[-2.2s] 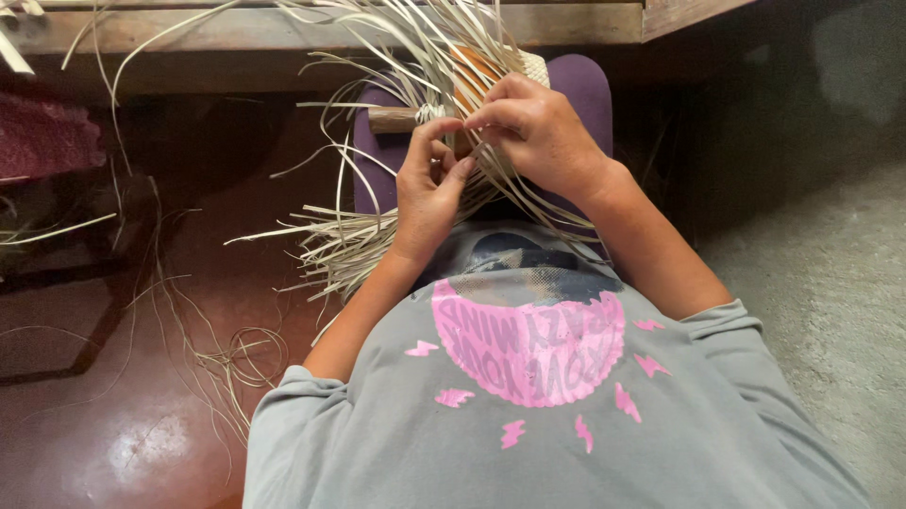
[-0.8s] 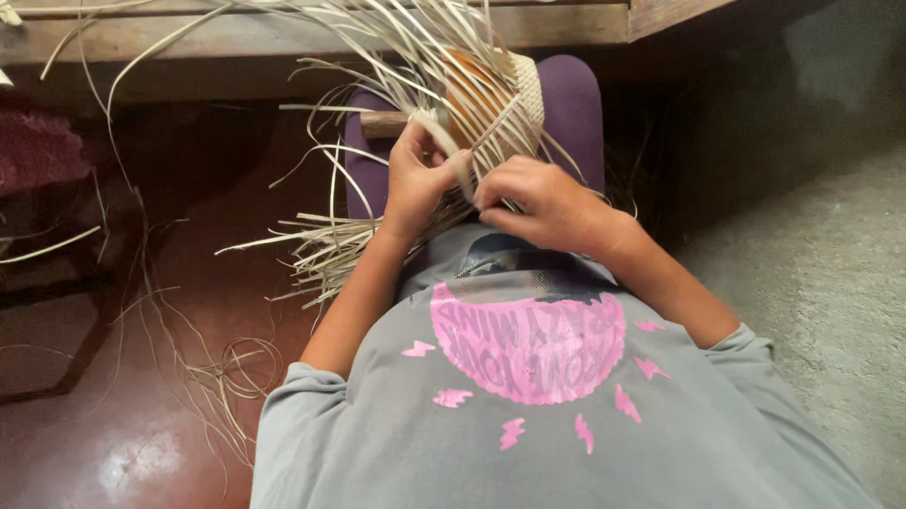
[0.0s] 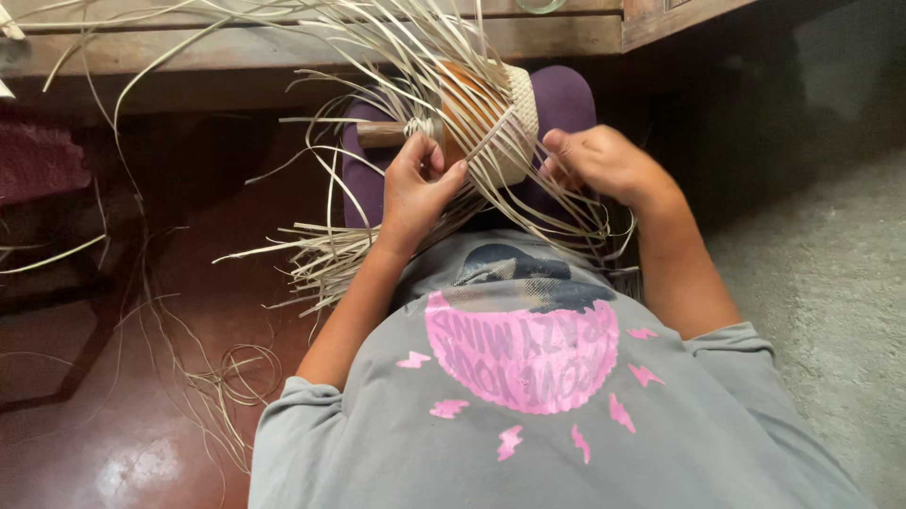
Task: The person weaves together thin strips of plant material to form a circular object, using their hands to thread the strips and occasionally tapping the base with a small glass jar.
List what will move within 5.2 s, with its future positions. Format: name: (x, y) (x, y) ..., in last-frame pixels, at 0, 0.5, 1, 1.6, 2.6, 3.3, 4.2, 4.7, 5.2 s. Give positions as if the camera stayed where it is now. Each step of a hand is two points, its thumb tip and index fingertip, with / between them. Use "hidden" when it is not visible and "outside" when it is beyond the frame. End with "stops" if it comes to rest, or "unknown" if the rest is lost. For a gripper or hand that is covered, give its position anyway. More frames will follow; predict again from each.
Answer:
small glass jar with gold lid: (539, 4) (539, 4) (539, 4) (539, 4) (539, 4) (539, 4) (539, 4) (573, 57) (558, 51)
left hand: (464, 164)/(441, 165) (464, 162)/(441, 165) (461, 165)/(433, 178) (463, 162)/(436, 176) (465, 160)/(435, 173) (463, 161)/(434, 185) (531, 83)/(535, 61) (491, 52)/(479, 75) (488, 59)/(483, 78)
right hand: (548, 133)/(546, 176) (485, 182)/(494, 182) (492, 87)/(491, 86) (521, 114)/(519, 114) (513, 119)/(525, 77) (514, 104)/(530, 89) (544, 65)/(572, 28) (561, 32)/outside (542, 5)/outside

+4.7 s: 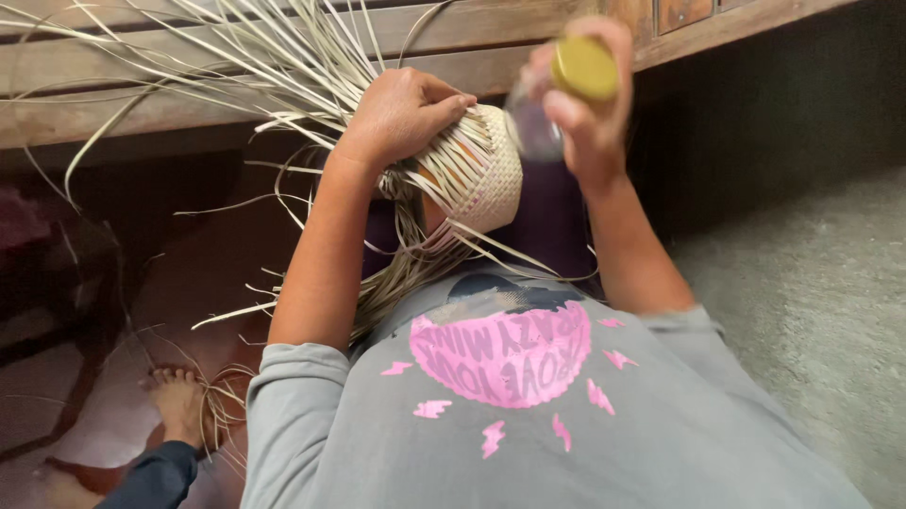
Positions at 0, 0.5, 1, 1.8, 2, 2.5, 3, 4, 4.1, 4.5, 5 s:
woven straw piece on a wooden mold: (464, 173) (464, 170) (463, 163) (464, 156) (459, 155) (460, 155) (464, 152) (462, 154) (462, 154) (462, 156) (462, 143)
small glass jar with gold lid: (558, 102) (541, 94) (570, 168) (555, 184) (528, 89) (512, 80) (531, 93) (524, 106) (544, 143) (531, 137) (556, 159)
left hand: (468, 101)/(458, 120) (466, 106)/(463, 121) (459, 106)/(462, 113) (458, 97)/(459, 107) (457, 100)/(456, 110) (455, 99)/(452, 116) (460, 94)/(449, 113) (459, 96)/(457, 110) (460, 96)/(457, 110) (460, 96)/(458, 109) (439, 76)/(444, 81)
right hand: (544, 93)/(575, 39) (522, 67)/(549, 39) (579, 146)/(567, 115) (555, 189)/(580, 122) (520, 68)/(540, 35) (523, 33)/(524, 17) (523, 65)/(549, 31) (535, 103)/(538, 55) (558, 139)/(552, 87) (555, 145)/(549, 86) (583, 158)/(583, 99)

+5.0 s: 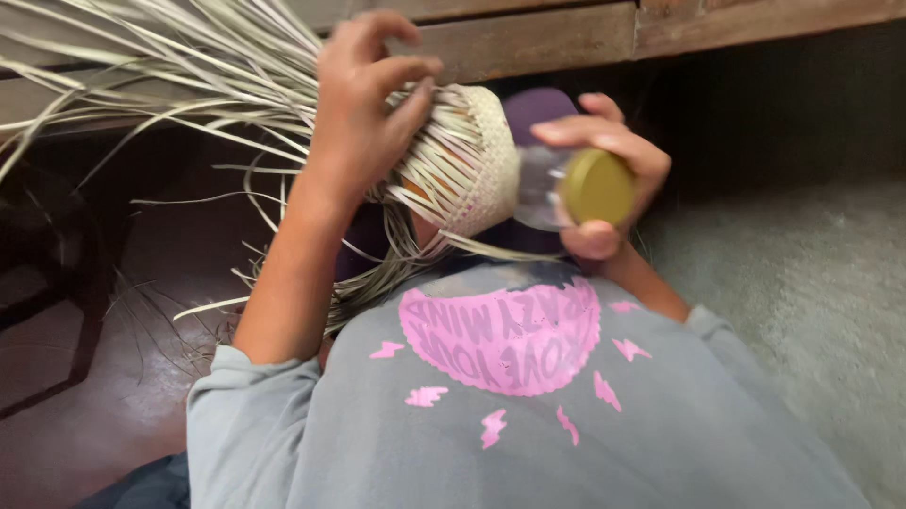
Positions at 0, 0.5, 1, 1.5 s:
woven straw piece on a wooden mold: (456, 160) (498, 129) (510, 114) (528, 110)
small glass jar with gold lid: (563, 188) (614, 163) (627, 130) (626, 134)
left hand: (428, 78)/(434, 82) (490, 179)/(434, 91) (521, 128)/(470, 84) (519, 78)/(506, 66)
right hand: (596, 223)/(603, 140) (626, 210)/(633, 132) (638, 174)/(638, 106) (636, 166)/(637, 106)

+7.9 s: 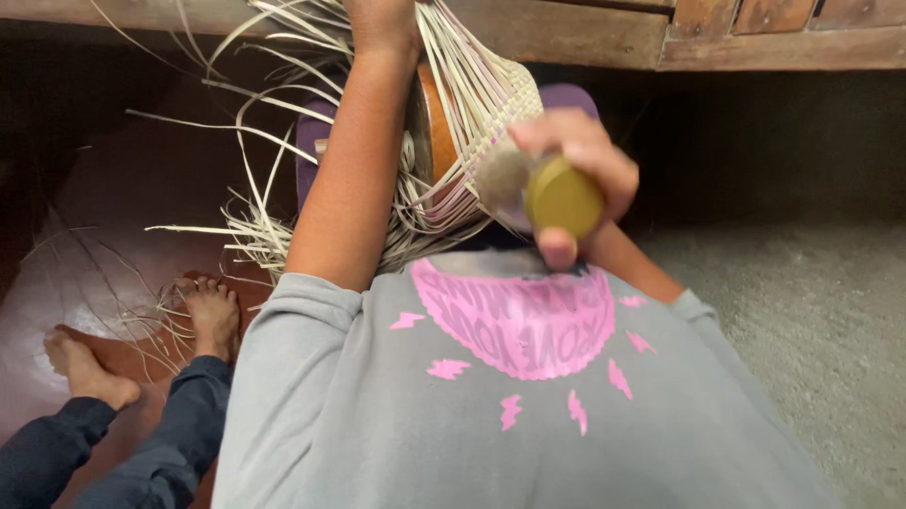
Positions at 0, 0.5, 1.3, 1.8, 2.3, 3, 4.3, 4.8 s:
small glass jar with gold lid: (538, 192) (579, 126) (601, 164) (599, 162) (526, 241) (539, 245) (585, 166) (569, 223)
right hand: (554, 253)/(573, 161) (620, 166)/(621, 86) (631, 203)/(658, 124) (624, 197)/(648, 121) (522, 298)/(557, 226) (532, 307)/(568, 231) (605, 182)/(627, 116) (584, 261)/(610, 184)

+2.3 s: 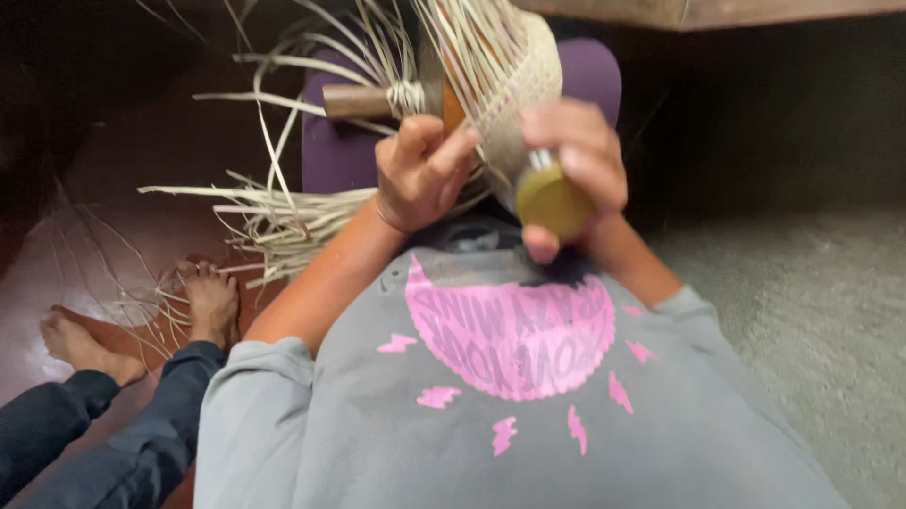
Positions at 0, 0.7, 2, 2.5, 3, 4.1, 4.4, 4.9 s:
woven straw piece on a wooden mold: (495, 85) (495, 90) (489, 92) (491, 98) (497, 105) (502, 101) (499, 99) (490, 121)
small glass jar with gold lid: (535, 178) (549, 183) (599, 101) (584, 153) (579, 184) (569, 170) (616, 139) outside
left hand: (467, 154)/(471, 135) (466, 158)/(475, 140) (464, 146)/(465, 133) (460, 146)/(461, 137) (467, 155)/(466, 144) (467, 155)/(466, 145) (468, 150)/(464, 143) (460, 151)/(455, 155)
right hand: (529, 243)/(569, 157) (540, 253)/(581, 164) (623, 110)/(647, 42) (599, 189)/(628, 107) (586, 220)/(627, 134) (570, 233)/(606, 137) (655, 166)/(661, 94) outside

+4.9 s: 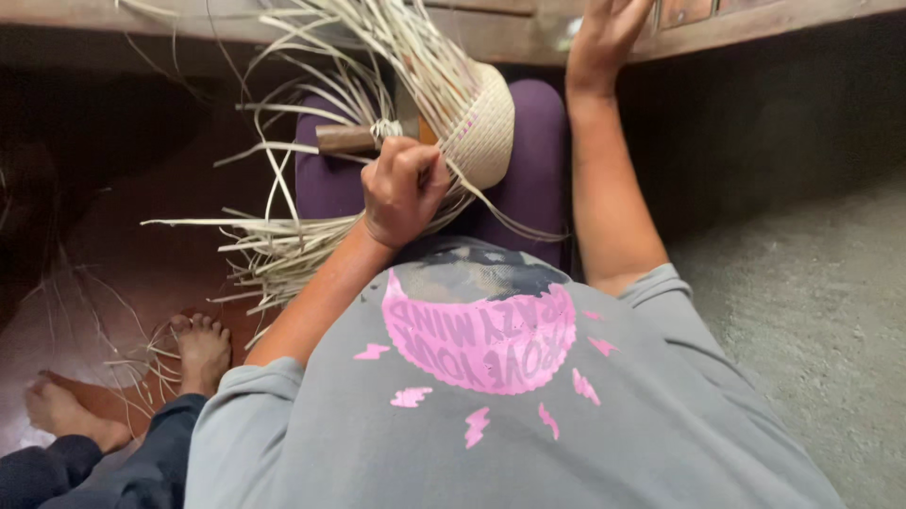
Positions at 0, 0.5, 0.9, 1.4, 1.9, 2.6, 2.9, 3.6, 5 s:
woven straw piece on a wooden mold: (462, 124) (462, 135) (448, 135) (453, 139) (455, 145) (461, 135) (468, 137) stops
small glass jar with gold lid: (569, 20) (587, 10) stops
left hand: (437, 153)/(433, 155) (434, 158)/(417, 159) (433, 151)/(418, 107) (433, 155)/(411, 122) (440, 155)/(406, 105) (431, 141)/(407, 114) (448, 154)/(414, 112) (446, 161)/(404, 91) (455, 106)/(436, 65)
right hand: outside (558, 25)/(583, 9) (445, 128)/(432, 121) (418, 95)/(421, 95) (445, 82)/(415, 91) unknown

